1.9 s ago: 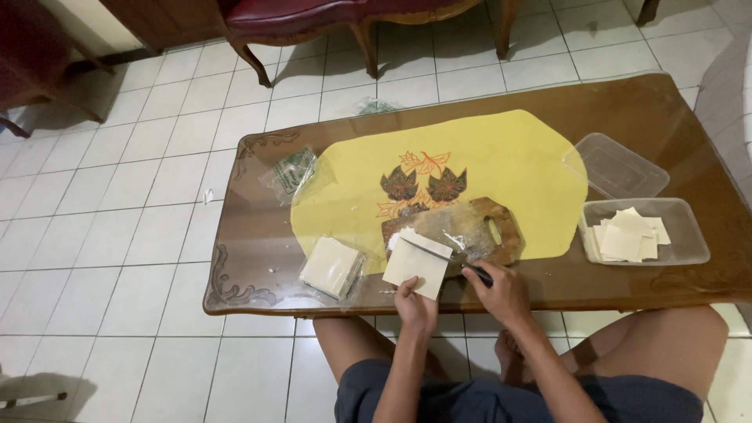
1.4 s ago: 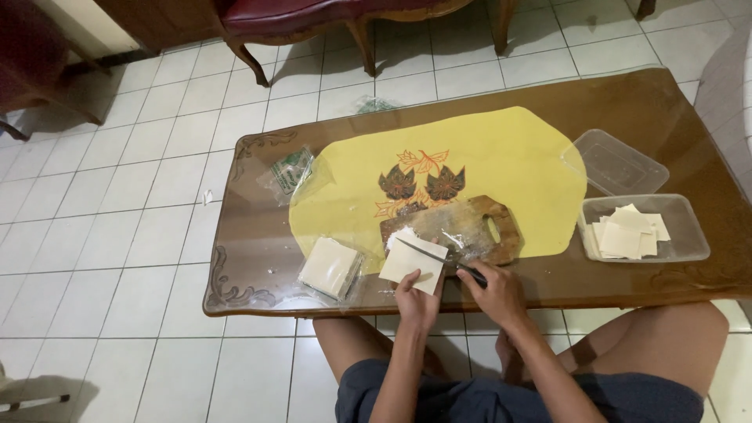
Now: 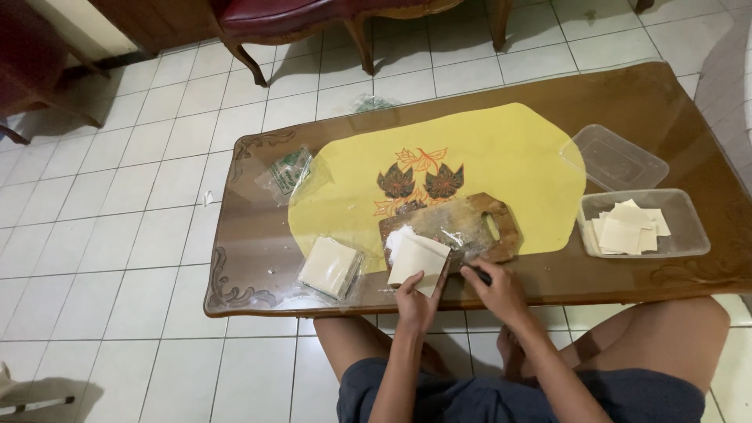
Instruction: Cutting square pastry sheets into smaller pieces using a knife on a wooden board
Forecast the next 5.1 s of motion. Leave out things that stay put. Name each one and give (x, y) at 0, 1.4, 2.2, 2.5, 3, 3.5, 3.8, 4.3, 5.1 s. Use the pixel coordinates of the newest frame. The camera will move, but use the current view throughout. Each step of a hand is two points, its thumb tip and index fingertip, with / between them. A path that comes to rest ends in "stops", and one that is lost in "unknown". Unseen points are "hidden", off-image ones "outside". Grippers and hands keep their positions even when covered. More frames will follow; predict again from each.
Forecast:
black-handled knife: (458, 258) (483, 225) (497, 220) (503, 217) (461, 251) (432, 276) (433, 272) (439, 260) (431, 276)
small stack of square pastry sheets: (418, 261) (431, 259) (449, 261) (454, 272) (416, 258) stops
left hand: (422, 265)/(425, 254) (448, 285)/(439, 268) (444, 285)/(442, 256) (427, 275)/(444, 259) (414, 262)/(420, 253) (414, 268)/(421, 248) (416, 270)/(418, 248) (415, 271)/(419, 252) (408, 258)/(418, 243)
right hand: (466, 269)/(468, 270) (464, 268)/(474, 258) (472, 264)/(486, 252) (477, 263)/(491, 247) (466, 263)/(467, 260) (452, 285)/(449, 279) (454, 279)/(451, 275) (459, 271)/(459, 266) (452, 283)/(448, 281)

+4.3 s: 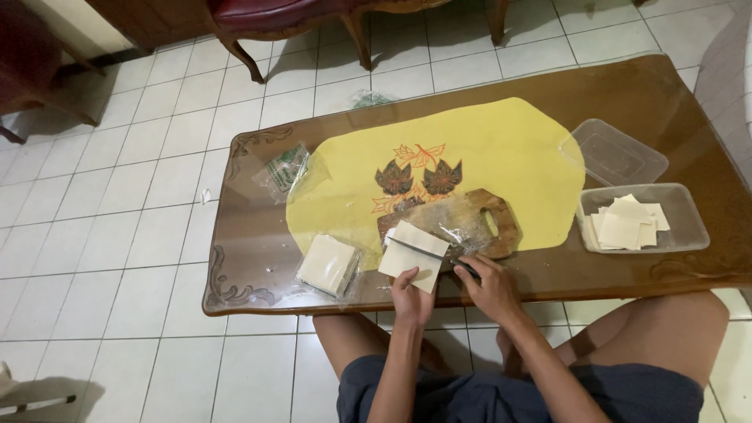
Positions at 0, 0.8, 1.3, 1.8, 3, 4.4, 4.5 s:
black-handled knife: (437, 257) (430, 273) (419, 272) (428, 273) (440, 254) (434, 259) (445, 246)
right hand: (458, 268)/(458, 263) (451, 281)/(447, 278) (442, 282)/(441, 279) (447, 278)/(445, 275) (451, 266)/(453, 260) (452, 273)/(452, 265) (462, 262)/(465, 255)

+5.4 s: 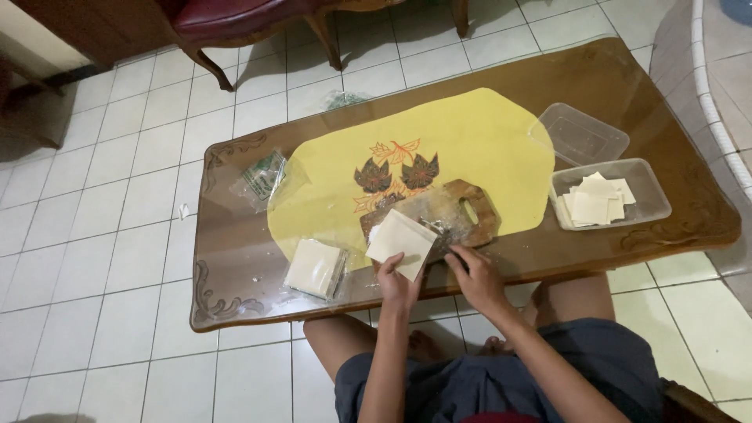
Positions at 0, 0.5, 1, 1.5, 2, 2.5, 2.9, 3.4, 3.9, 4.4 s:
black-handled knife: (439, 240) (431, 246) (438, 253) (431, 248) (420, 255) (431, 248) (423, 254) (434, 242) (423, 264) (434, 242)
right hand: (448, 254)/(449, 248) (445, 256)/(447, 251) (451, 265)/(450, 261) (449, 260)/(447, 256) (441, 266)/(437, 265) (442, 262)/(444, 260) (441, 263)/(441, 262) (445, 259)/(449, 253) (436, 273)/(437, 263) (449, 257)/(449, 249)

